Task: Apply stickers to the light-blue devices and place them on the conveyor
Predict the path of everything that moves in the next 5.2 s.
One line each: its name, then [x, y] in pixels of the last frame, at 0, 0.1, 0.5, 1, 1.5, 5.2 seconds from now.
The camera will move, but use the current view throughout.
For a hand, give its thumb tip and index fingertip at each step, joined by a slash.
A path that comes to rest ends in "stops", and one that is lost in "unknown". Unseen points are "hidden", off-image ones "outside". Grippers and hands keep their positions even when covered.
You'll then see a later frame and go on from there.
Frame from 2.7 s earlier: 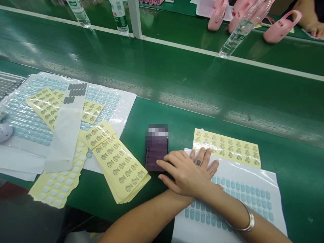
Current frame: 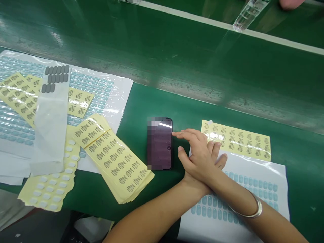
left hand: [212, 164]/[218, 151] [210, 164]/[221, 150] [213, 166]/[221, 153] [211, 165]/[220, 151] [213, 166]/[219, 148] [223, 180]/[223, 154]
right hand: [182, 147]/[175, 137] [182, 147]/[175, 138] [181, 147]/[174, 138] [181, 147]/[174, 138] [182, 147]/[174, 139] [163, 175]/[154, 169]

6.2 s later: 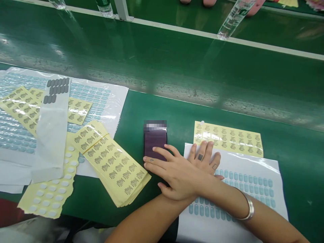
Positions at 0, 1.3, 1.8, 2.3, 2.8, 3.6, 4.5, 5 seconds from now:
left hand: [222, 178]/[218, 151] [219, 177]/[218, 151] [220, 178]/[218, 151] [213, 176]/[214, 152] [221, 176]/[217, 151] [218, 174]/[215, 151] [217, 174]/[216, 151] unknown
right hand: [159, 182]/[143, 167] [161, 182]/[144, 169] [160, 182]/[143, 167] [160, 183]/[142, 168] [160, 185]/[142, 170] [158, 159]/[147, 140] [163, 151]/[159, 132] [163, 150]/[158, 132]

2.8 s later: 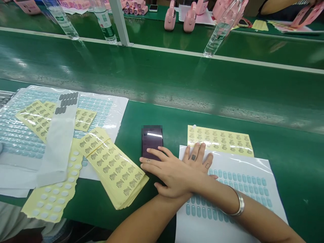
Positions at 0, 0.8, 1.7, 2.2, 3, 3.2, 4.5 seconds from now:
right hand: [157, 183]/[140, 170] [155, 160]/[145, 142] [160, 153]/[155, 136] [159, 152]/[155, 136] [161, 148]/[155, 142] [162, 148]/[155, 142] [165, 147]/[157, 143]

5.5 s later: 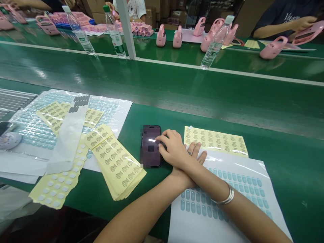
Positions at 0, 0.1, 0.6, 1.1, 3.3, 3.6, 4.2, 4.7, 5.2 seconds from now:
right hand: [161, 144]/[155, 141] [153, 150]/[150, 146] [150, 162]/[154, 164] [152, 164]/[157, 167] [153, 161]/[150, 161] [152, 158]/[148, 159] [152, 161]/[145, 142] [170, 140]/[162, 130] [154, 152]/[152, 134]

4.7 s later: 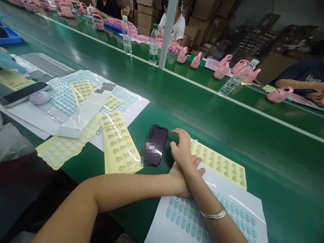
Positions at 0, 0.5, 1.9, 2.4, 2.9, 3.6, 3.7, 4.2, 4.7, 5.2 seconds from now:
right hand: [175, 144]/[170, 133] [156, 149]/[160, 133] [169, 145]/[165, 139] [165, 147]/[160, 141] [164, 147]/[160, 141] [157, 155]/[159, 162] [157, 155]/[160, 162] [156, 154]/[156, 152] [161, 148]/[160, 141] [161, 153]/[156, 147]

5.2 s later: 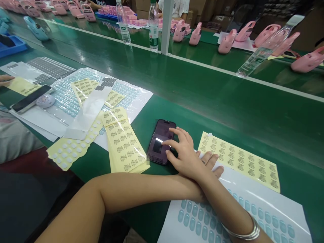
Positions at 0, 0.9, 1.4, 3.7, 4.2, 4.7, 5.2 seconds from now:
left hand: [221, 193]/[222, 168] [218, 193]/[221, 168] [218, 192]/[222, 168] [217, 179]/[214, 162] [218, 189]/[221, 170] [215, 183]/[222, 168] [218, 191]/[221, 170]
right hand: [169, 150]/[163, 144] [174, 148]/[166, 137] [173, 148]/[164, 143] [169, 155]/[158, 148] [166, 155]/[159, 146] [162, 163]/[152, 157] [168, 147]/[168, 130]

